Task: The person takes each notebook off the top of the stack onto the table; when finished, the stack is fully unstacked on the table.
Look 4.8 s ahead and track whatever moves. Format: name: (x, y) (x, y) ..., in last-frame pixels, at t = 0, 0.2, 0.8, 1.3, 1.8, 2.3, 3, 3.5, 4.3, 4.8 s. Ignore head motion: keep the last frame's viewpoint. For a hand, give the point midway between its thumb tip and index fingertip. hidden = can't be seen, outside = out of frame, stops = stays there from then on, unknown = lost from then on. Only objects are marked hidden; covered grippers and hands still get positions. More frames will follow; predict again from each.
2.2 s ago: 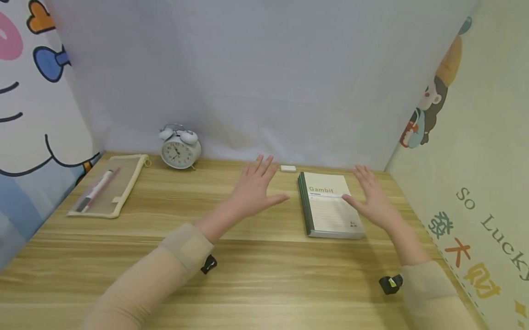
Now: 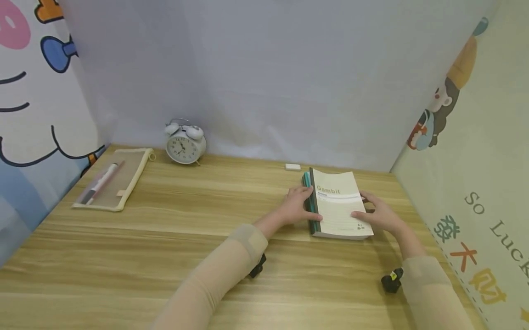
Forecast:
cream Gambit notebook: (339, 202) (338, 202) (340, 196) (329, 190) (307, 188) (285, 194) (275, 202) stops
left hand: (311, 199) (312, 199) (311, 194) (302, 187) (281, 185) (261, 192) (254, 199) (254, 200) (279, 188) (298, 198)
right hand: (348, 200) (350, 200) (350, 191) (339, 189) (319, 188) (298, 194) (290, 204) (291, 207) (314, 195) (339, 196)

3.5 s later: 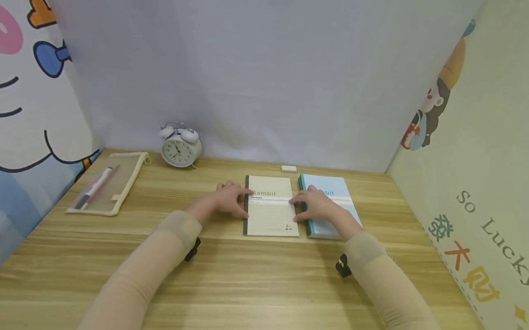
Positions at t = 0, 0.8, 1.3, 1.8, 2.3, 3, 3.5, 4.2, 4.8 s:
blue Gambit notebook: (330, 204) (330, 204) (330, 204) (330, 204) (330, 205) (332, 204) (334, 200) (329, 184) (310, 174)
left hand: (250, 202) (274, 189) (294, 199) (303, 203) (304, 201) (305, 200) (307, 197) (302, 182) (281, 171)
right hand: (287, 208) (310, 196) (335, 197) (339, 199) (339, 203) (340, 203) (345, 197) (344, 183) (324, 177)

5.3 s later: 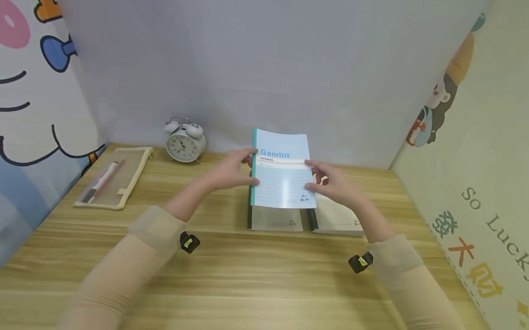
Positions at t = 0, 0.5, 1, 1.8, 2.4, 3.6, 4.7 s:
blue Gambit notebook: (282, 169) (249, 176) (224, 187) (215, 194) stops
left hand: (256, 166) (226, 172) (205, 187) (199, 195) (200, 191) (267, 186) (307, 195)
right hand: (299, 174) (268, 186) (243, 199) (234, 204) (237, 199) (309, 180) (342, 194)

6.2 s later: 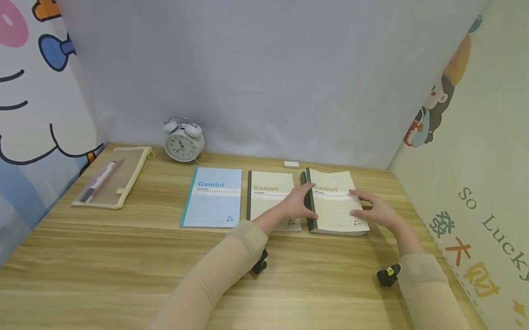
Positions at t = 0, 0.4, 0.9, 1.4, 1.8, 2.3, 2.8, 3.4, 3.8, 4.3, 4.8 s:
cream Gambit notebook: (337, 199) (334, 196) (326, 190) (315, 182) (296, 174) (255, 167) (213, 179) (176, 184) (159, 186) (157, 191) (161, 195)
left hand: (311, 197) (307, 192) (298, 187) (287, 176) (268, 168) (228, 161) (192, 169) (163, 176) (151, 179) (151, 183) (156, 187)
right hand: (341, 199) (342, 195) (336, 188) (327, 182) (311, 177) (279, 172) (238, 186) (202, 196) (186, 199) (183, 201) (188, 203)

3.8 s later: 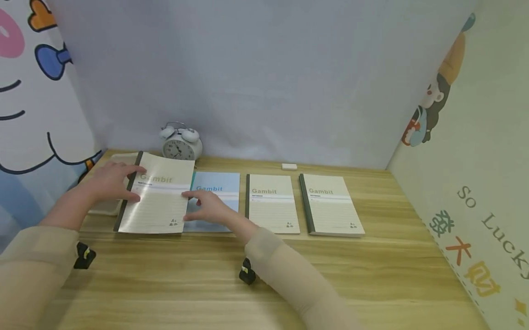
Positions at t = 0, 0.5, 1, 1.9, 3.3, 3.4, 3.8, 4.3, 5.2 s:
cream Gambit notebook: (157, 192) (155, 196) (159, 201) (158, 203) stops
left hand: (149, 184) (149, 188) (154, 192) (156, 191) (276, 182) (284, 184) (304, 189) (308, 196) (311, 193)
right hand: (184, 203) (182, 205) (186, 207) (186, 207) (318, 183) (327, 183) (337, 188) (335, 195) (337, 195)

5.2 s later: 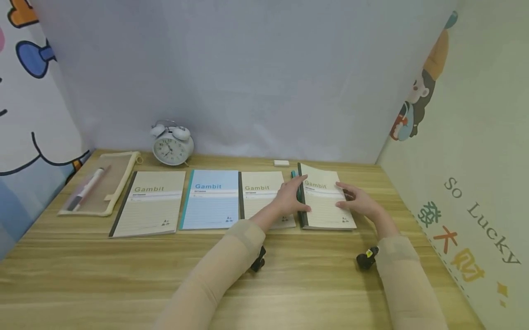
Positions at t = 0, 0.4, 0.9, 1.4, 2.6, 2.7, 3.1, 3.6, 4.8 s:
cream Gambit notebook: (325, 196) (325, 193) (318, 186) (310, 176) (247, 175) (239, 179) (214, 196) (179, 228) (137, 282)
left hand: (304, 189) (300, 183) (293, 175) (284, 163) (222, 158) (215, 162) (190, 177) (160, 188) (133, 237)
right hand: (329, 190) (333, 184) (327, 179) (321, 168) (272, 162) (266, 165) (242, 178) (210, 208) (171, 260)

